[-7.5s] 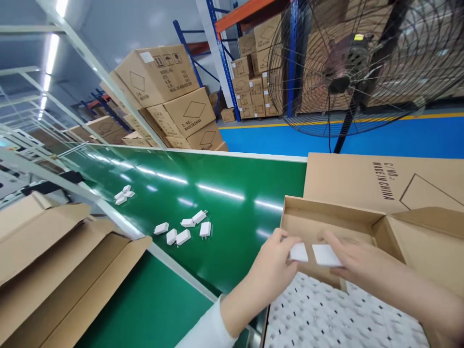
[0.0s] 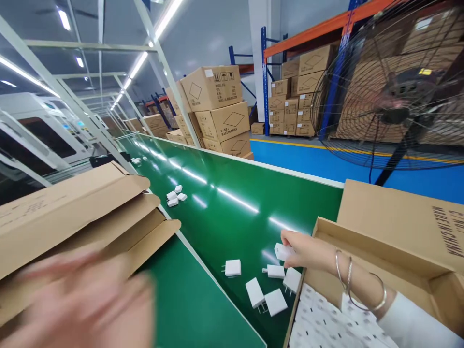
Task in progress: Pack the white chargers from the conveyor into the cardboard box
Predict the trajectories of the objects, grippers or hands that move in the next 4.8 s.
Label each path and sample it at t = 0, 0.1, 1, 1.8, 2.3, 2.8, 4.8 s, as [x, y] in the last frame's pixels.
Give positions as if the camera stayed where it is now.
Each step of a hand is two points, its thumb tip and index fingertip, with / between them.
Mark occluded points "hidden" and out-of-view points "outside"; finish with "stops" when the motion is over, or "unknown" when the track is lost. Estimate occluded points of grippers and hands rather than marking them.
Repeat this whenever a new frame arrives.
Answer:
white charger: [233, 268] [234, 266] [241, 252] [253, 272] [287, 334] [310, 273] hidden
pair of white chargers: [283, 252] [288, 255] hidden [278, 255] [354, 341] [347, 292] hidden
white charger: [254, 293] [254, 293] [254, 293] [254, 293] [254, 293] hidden [243, 264]

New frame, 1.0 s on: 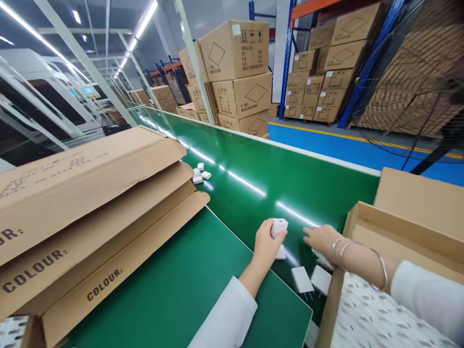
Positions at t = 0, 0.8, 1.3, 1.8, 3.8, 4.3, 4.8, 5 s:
white charger: [279, 227] [298, 246] [362, 305] [373, 253] hidden hidden hidden hidden
pair of white chargers: hidden [313, 234] [428, 318] [415, 274] hidden hidden hidden hidden
white charger: [280, 252] [280, 252] [280, 252] hidden [275, 240] [278, 241] [284, 245] [278, 235]
stack of white chargers: hidden hidden hidden hidden hidden hidden [297, 277] [291, 256]
left hand: [283, 232]/[282, 227] [297, 247]/[304, 239] [373, 324]/[377, 299] [380, 258]/[365, 246] [266, 245]/[271, 237] [272, 248]/[274, 240] [282, 252]/[282, 242] [276, 243]/[277, 233]

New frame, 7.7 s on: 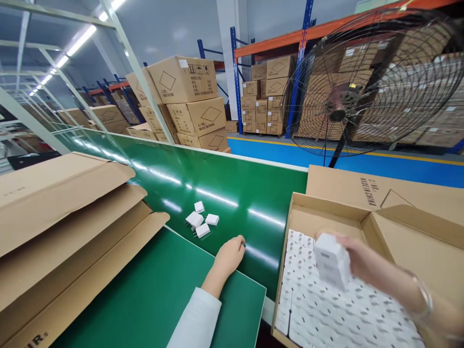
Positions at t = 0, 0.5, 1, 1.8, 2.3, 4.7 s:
stack of white chargers: [332, 260] [351, 245] hidden hidden hidden hidden
bunch of white chargers: [201, 220] [201, 220] [205, 223] [205, 217] [199, 225] [327, 256]
left hand: [241, 244]/[246, 245] [241, 244]/[247, 244] [206, 240]/[210, 231] [213, 230]/[209, 226] [220, 246]/[219, 232] [218, 226]/[217, 237]
right hand: [329, 234]/[321, 251] [348, 244]/[346, 245] [296, 216]/[293, 220] [216, 213]/[220, 207] [205, 220]/[205, 215] [315, 233]/[305, 263]

